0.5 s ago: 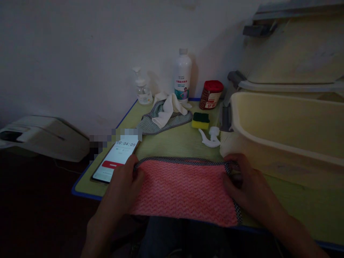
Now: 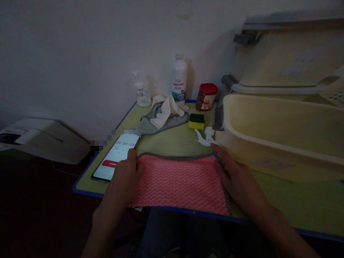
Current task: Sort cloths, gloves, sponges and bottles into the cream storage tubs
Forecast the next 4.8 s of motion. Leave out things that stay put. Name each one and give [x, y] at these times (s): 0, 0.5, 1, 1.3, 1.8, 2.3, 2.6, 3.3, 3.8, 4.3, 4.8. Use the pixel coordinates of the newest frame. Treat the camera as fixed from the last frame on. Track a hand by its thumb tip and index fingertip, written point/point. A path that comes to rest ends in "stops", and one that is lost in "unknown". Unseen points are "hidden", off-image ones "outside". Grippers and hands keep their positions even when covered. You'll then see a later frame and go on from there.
pink cloth with dark trim: [178, 183] [181, 185] [178, 185] [176, 185] [174, 185] [176, 185] [176, 186] [190, 191] [179, 178] stops
left hand: [138, 160]/[138, 161] [142, 163]/[142, 165] [162, 172]/[168, 159] [168, 176]/[170, 157] [161, 181]/[157, 159] [148, 212]/[150, 181] [133, 200]/[145, 184] [109, 170]/[105, 157] [152, 168]/[157, 158] [135, 198]/[137, 182] [137, 195]/[142, 191]
right hand: [216, 160]/[208, 144] [215, 165]/[206, 150] [209, 182]/[196, 172] [195, 196]/[186, 169] [195, 199]/[185, 170] [218, 221]/[200, 191] [220, 214]/[205, 196] [277, 188]/[264, 184] [233, 179]/[223, 178] [237, 198]/[223, 201] [232, 194]/[222, 198]

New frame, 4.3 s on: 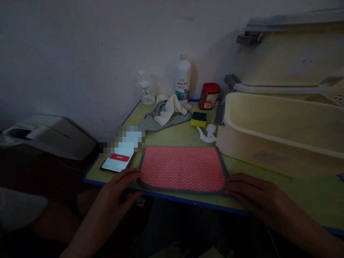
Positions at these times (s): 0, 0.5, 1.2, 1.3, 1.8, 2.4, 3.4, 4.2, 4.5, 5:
pink cloth with dark trim: [183, 170] [183, 169] [182, 168] [181, 168] [181, 168] [180, 168] [182, 167] [183, 167] [184, 168] [180, 159]
left hand: [141, 188]/[142, 174] [143, 186]/[146, 182] [211, 207]/[220, 198] [217, 208]/[227, 196] [218, 206]/[227, 192] [208, 175]/[211, 179] [220, 193]/[225, 194] [210, 199]/[220, 190] [161, 192]/[166, 174] [159, 197]/[167, 181]
right hand: [236, 189]/[223, 192] [231, 185]/[222, 190] [249, 213]/[237, 205] [249, 212]/[238, 207] [247, 197]/[232, 199] [227, 189]/[228, 194] [242, 197]/[230, 201] [235, 192]/[223, 193] [234, 189]/[222, 189] [212, 153]/[204, 150]

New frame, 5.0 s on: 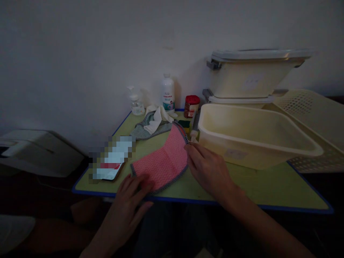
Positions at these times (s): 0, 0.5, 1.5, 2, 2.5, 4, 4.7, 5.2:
pink cloth with dark trim: [166, 161] [165, 164] [162, 168] stops
left hand: [148, 199]/[155, 184] [153, 186]/[154, 175] [147, 187]/[136, 167] [146, 190]/[143, 170] [166, 174]/[168, 158] [180, 178]/[166, 151] [171, 179]/[160, 158] [157, 165]/[155, 144]
right hand: [190, 153]/[184, 151] [180, 154]/[172, 147] [163, 191]/[156, 188] [164, 199]/[153, 188] [186, 169]/[172, 164] [177, 199]/[174, 170] [178, 171]/[178, 153] [176, 173]/[172, 148]

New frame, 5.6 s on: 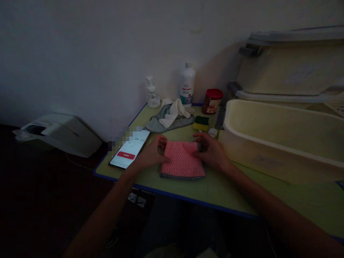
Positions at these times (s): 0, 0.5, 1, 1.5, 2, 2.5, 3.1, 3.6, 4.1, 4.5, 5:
pink cloth with dark trim: [182, 160] [183, 159] [182, 166] [182, 164] [182, 163] [183, 163] [183, 163] [182, 165] [183, 165] [186, 164] [188, 164]
left hand: [170, 160]/[167, 142] [171, 160]/[171, 146] [165, 160]/[164, 161] [161, 160]/[165, 169] [163, 156]/[164, 163] [171, 152]/[169, 155] [179, 170]/[183, 154] [183, 180]/[183, 156] [186, 183]/[182, 157] [178, 160]/[177, 143] [186, 162]/[186, 149]
right hand: [193, 153]/[192, 137] [195, 161]/[192, 147] [199, 158]/[201, 163] [197, 160]/[198, 167] [207, 165]/[201, 173] [196, 157]/[201, 166] [184, 178]/[181, 158] [185, 205]/[182, 160] [185, 206]/[181, 161] [194, 159]/[186, 148] [190, 164]/[186, 151]

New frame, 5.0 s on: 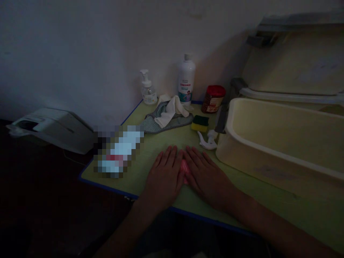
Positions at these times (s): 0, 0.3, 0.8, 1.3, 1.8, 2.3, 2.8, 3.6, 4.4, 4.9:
pink cloth with dark trim: [184, 171] [181, 170] [178, 177] [185, 174] outside [275, 138] [235, 144] [232, 150] [233, 150] [239, 139]
left hand: [181, 169]/[182, 153] [179, 170]/[176, 154] [171, 179]/[163, 168] [171, 180]/[167, 174] [244, 137]/[247, 137] [246, 150]/[250, 141] [241, 151]/[248, 138] [237, 151]/[247, 139] [239, 149]/[250, 140] [243, 150]/[255, 129]
right hand: [186, 171]/[182, 155] [186, 174]/[186, 157] [192, 183]/[193, 173] [206, 178]/[203, 174] unknown

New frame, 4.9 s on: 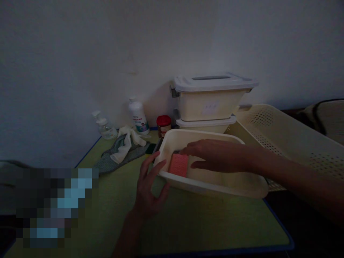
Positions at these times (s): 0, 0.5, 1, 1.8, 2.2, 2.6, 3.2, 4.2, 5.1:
jar with red lid: [164, 126] [164, 126] [164, 126] [164, 126] [164, 126] [164, 126] [164, 126] [157, 123] [137, 132]
left hand: [166, 178]/[166, 161] [141, 168]/[143, 162] [136, 159]/[139, 155] [144, 162]/[149, 148] [144, 163]/[151, 150] [140, 162]/[145, 154] [159, 131]/[153, 123] [163, 128]/[158, 121] [138, 131]/[139, 127]
right hand: [192, 165]/[180, 158] [152, 218]/[151, 220] [137, 190]/[135, 194] [140, 192]/[139, 195] [140, 195]/[140, 197] [145, 187]/[142, 187] [145, 186]/[143, 186] [146, 185]/[143, 187] [144, 183]/[142, 184]

